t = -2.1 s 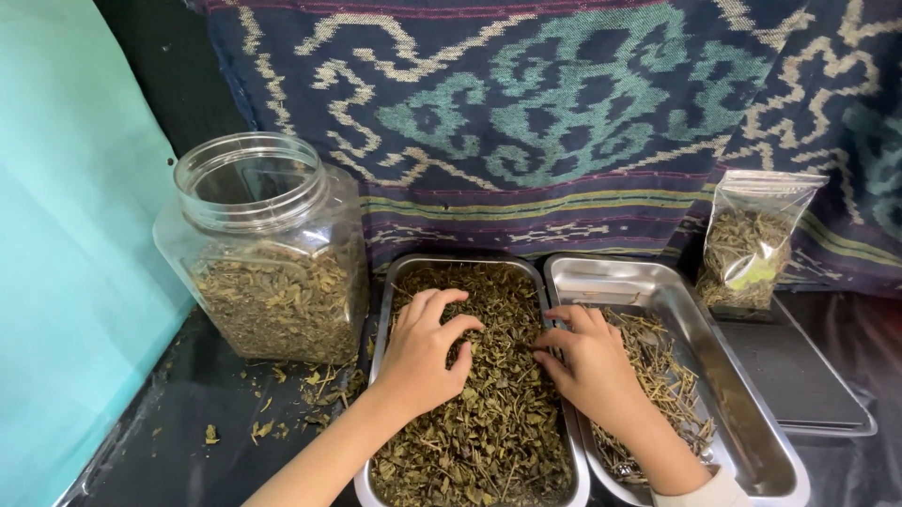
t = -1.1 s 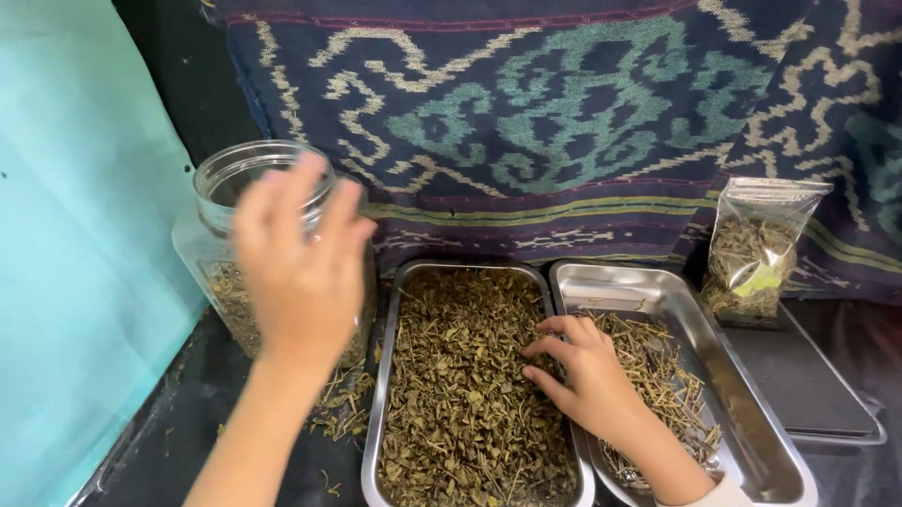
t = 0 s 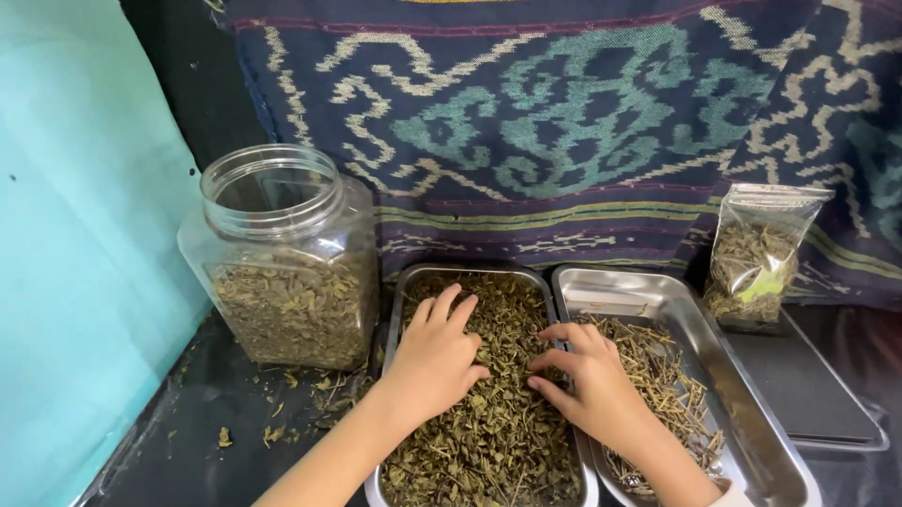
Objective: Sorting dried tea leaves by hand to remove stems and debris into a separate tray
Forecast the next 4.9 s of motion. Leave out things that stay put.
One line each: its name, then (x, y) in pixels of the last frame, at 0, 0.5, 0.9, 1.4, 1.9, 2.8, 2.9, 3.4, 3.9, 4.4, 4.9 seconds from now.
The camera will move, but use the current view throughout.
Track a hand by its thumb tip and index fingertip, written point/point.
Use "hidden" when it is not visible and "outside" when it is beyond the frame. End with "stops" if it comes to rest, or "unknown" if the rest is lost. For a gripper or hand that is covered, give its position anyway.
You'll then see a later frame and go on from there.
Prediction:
small dried tea leaf: hidden hidden (453, 271) (260, 178) hidden hidden hidden hidden hidden hidden hidden
dried tea leaf sprig: hidden hidden hidden hidden hidden hidden hidden (523, 342) (385, 226) (282, 185) (533, 337)
left hand: (488, 377)/(471, 352) (487, 353)/(490, 352) (447, 278)/(453, 271) (244, 189)/(256, 181) (427, 252)/(414, 239) (491, 375)/(491, 376) (499, 369)/(499, 370) (518, 342)/(525, 336) (380, 226)/(376, 221) (275, 187)/(272, 185) (531, 331)/(536, 319)
right hand: (531, 384)/(532, 374) (532, 384)/(531, 374) (533, 384)/(531, 375) (534, 382)/(533, 375) (534, 380)/(533, 374) (535, 378)/(529, 369) (532, 375)/(523, 355) (524, 385)/(525, 362) (525, 381)/(522, 368) (525, 383)/(521, 371) (528, 379)/(524, 351)

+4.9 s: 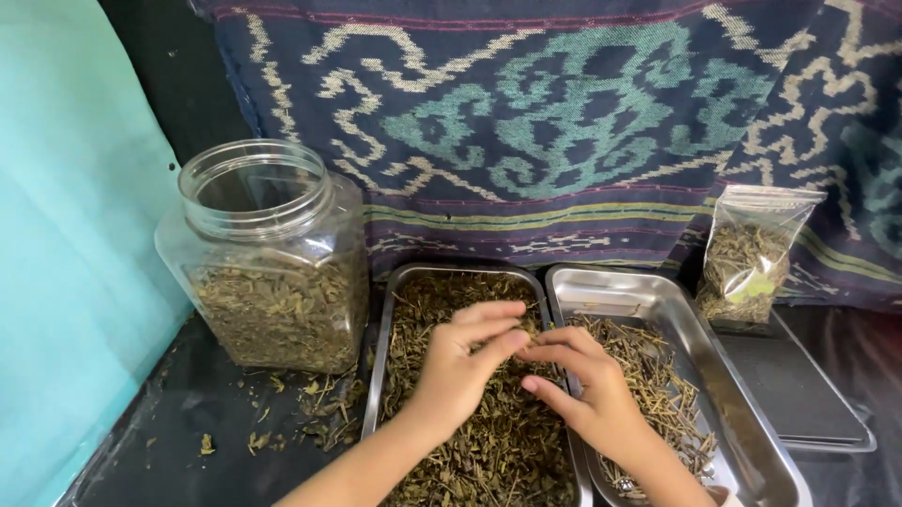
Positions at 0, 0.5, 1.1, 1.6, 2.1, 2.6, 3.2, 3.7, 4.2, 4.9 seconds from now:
dried tea leaf sprig: (528, 339) (518, 313) (242, 173) hidden hidden hidden hidden hidden hidden hidden
curled dried tea leaf: hidden hidden hidden hidden hidden hidden (423, 265) (386, 236) (266, 179) (229, 189)
left hand: (527, 334)/(532, 322) (516, 325)/(523, 310) (227, 174)/(230, 167) (252, 183)/(257, 194) (427, 263)/(416, 269) (496, 405)/(485, 389) (424, 275)/(435, 268) (392, 246)/(391, 214) (262, 188)/(265, 175) (252, 176)/(237, 172)
right hand: (524, 383)/(519, 353) (524, 383)/(521, 376) (520, 388)/(516, 369) (517, 395)/(514, 378) (519, 393)/(523, 385) (528, 379)/(531, 367) (522, 388)/(521, 376) stops

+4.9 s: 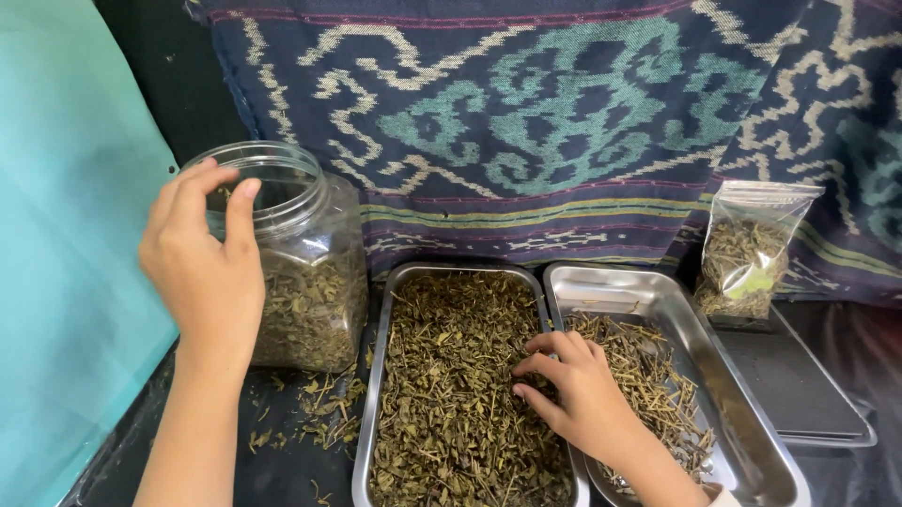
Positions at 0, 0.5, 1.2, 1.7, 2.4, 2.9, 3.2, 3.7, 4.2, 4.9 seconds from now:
left hand: (247, 179)/(233, 175) (305, 192)/(263, 154) (465, 362)/(441, 329) (459, 361)/(460, 346) (465, 371)/(463, 362) (465, 377)/(464, 369) (467, 378)/(464, 371) (466, 377)/(464, 371) (471, 381)/(471, 346) (474, 383)/(468, 356)
right hand: (516, 390)/(517, 376) (517, 390)/(516, 377) (520, 379)/(518, 334) (495, 397)/(494, 387) (485, 393)/(490, 392) (498, 371)/(503, 368) (483, 403)/(488, 392) (502, 380)/(505, 375) (575, 359)/(577, 354) (536, 363)/(534, 358)

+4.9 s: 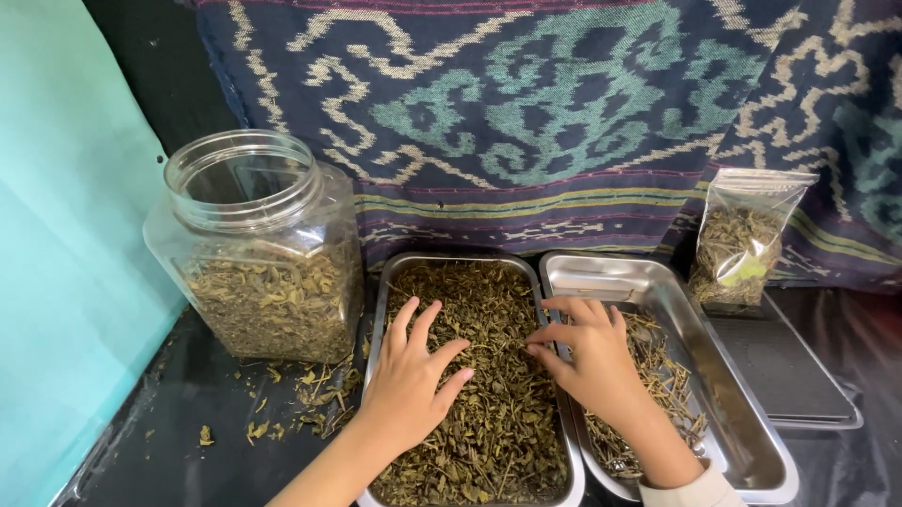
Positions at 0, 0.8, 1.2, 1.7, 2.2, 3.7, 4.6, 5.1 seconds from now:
left hand: (470, 370)/(464, 345) (460, 361)/(457, 342) (460, 364)/(467, 343) (461, 364)/(465, 345) (471, 348)/(470, 337) (486, 359)/(498, 341) (490, 360)/(485, 353) (495, 358)/(491, 352)
right hand: (532, 350)/(530, 346) (608, 345)/(612, 358) (555, 357)/(550, 333) (551, 360)/(544, 358) (532, 341)/(524, 329) (617, 351)/(616, 359) (518, 361)/(516, 355) (510, 361)/(510, 353)

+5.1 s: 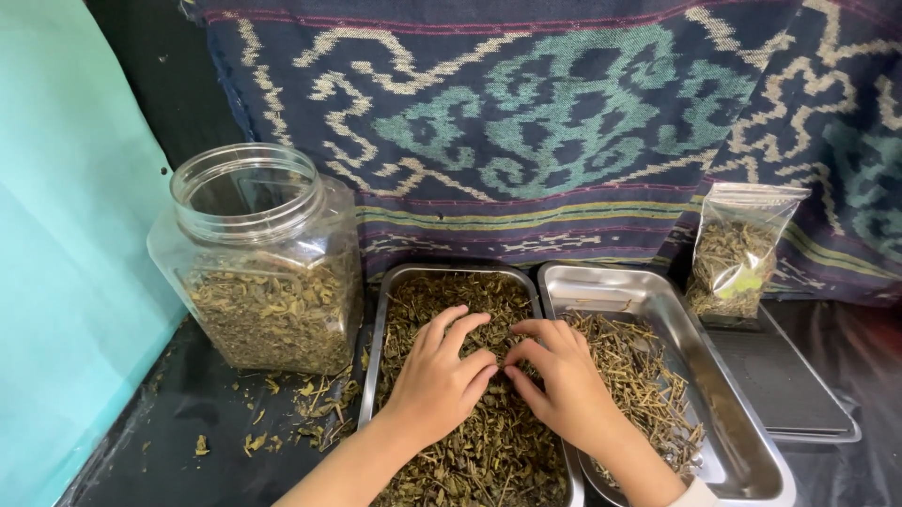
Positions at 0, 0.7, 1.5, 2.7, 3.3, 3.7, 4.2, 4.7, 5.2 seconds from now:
left hand: (495, 368)/(491, 362) (497, 367)/(493, 361) (463, 335)/(459, 319) (489, 303)/(487, 305) (434, 296)/(447, 286) (389, 318)/(404, 294) (393, 328)/(393, 304) (422, 309)/(421, 308) (435, 317)/(425, 311)
right hand: (510, 371)/(509, 363) (500, 379)/(500, 374) (594, 367)/(602, 374) (559, 349)/(571, 335) (554, 338)/(556, 336) (618, 358)/(623, 357) (591, 366)/(592, 357) (574, 354)/(583, 345) (533, 322)/(531, 316)

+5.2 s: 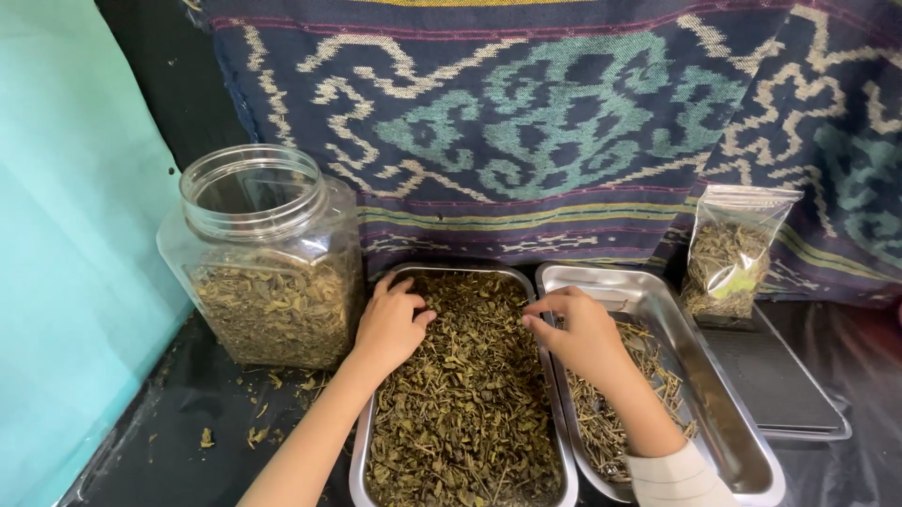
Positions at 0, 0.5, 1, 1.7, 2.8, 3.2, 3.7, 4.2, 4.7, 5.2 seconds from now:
left hand: (433, 314)/(424, 308) (486, 328)/(481, 331) (476, 334)/(475, 333) (484, 335)/(484, 336) (463, 357)/(467, 345) (472, 348)/(468, 343) (480, 347)/(476, 343) (475, 351)/(477, 324) (482, 348)/(478, 338) (499, 326)/(491, 322)
right hand: (529, 319)/(527, 313) (497, 321)/(495, 312) (510, 322)/(506, 321) (494, 327)/(489, 325) (594, 346)/(598, 348) (512, 343)/(510, 334) (499, 340)/(501, 340) (597, 351)/(598, 350) (578, 342)/(586, 338) (528, 332)/(518, 326)

